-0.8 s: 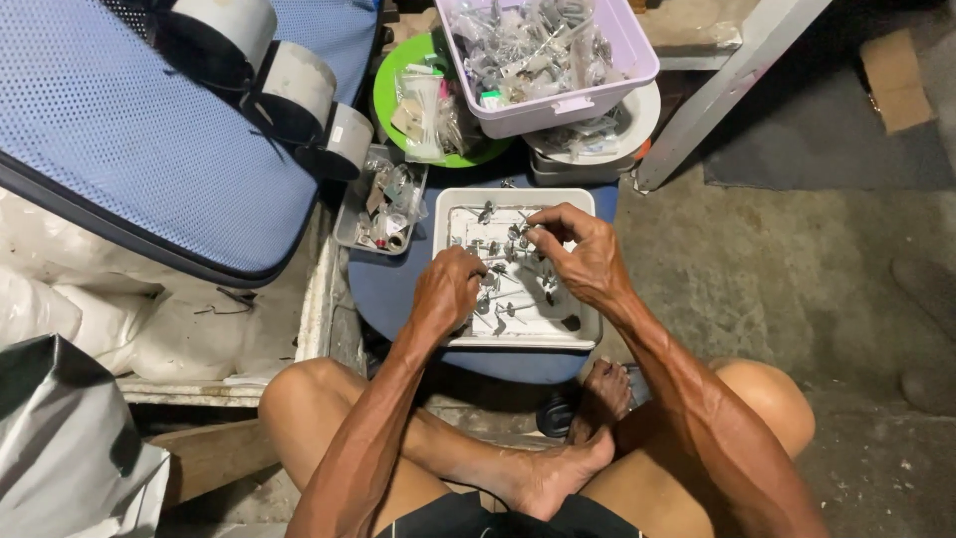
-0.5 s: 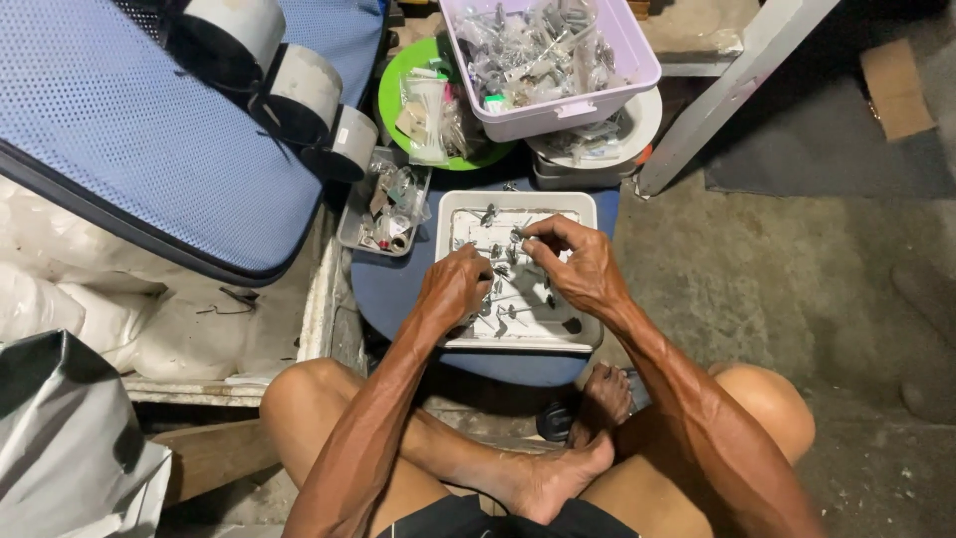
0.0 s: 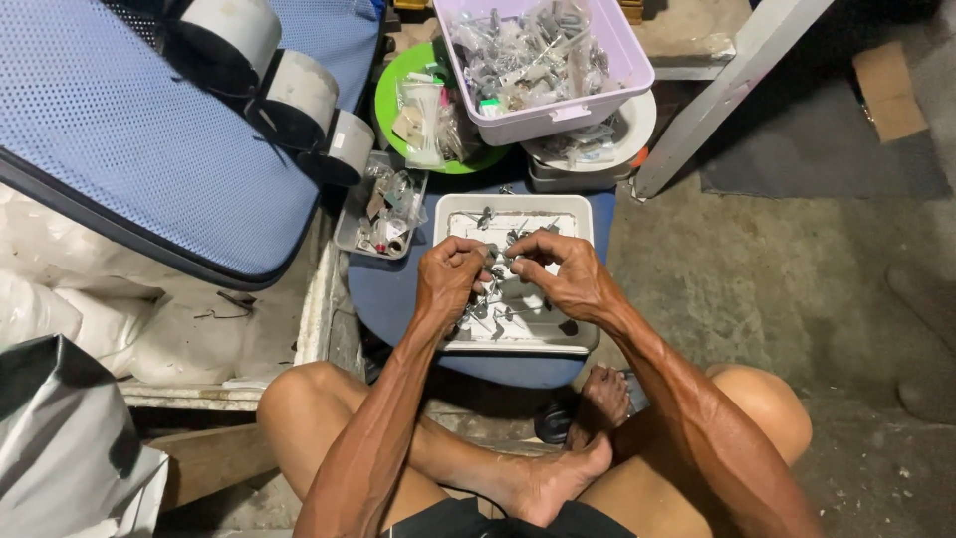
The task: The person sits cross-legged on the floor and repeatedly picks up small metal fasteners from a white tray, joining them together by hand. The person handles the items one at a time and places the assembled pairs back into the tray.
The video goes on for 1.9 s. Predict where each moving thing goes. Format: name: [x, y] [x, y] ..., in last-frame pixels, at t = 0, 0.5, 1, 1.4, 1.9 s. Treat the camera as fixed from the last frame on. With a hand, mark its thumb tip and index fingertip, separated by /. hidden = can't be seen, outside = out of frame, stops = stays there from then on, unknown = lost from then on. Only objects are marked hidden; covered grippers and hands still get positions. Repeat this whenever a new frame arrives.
left hand: [484, 252]/[486, 250] [490, 254]/[493, 250] [466, 264]/[474, 260] [466, 298]/[472, 289] [476, 283]/[480, 280]
right hand: [514, 262]/[506, 251] [512, 263]/[503, 252] [518, 267]/[509, 254] [501, 309]/[500, 307] [528, 275]/[528, 269]

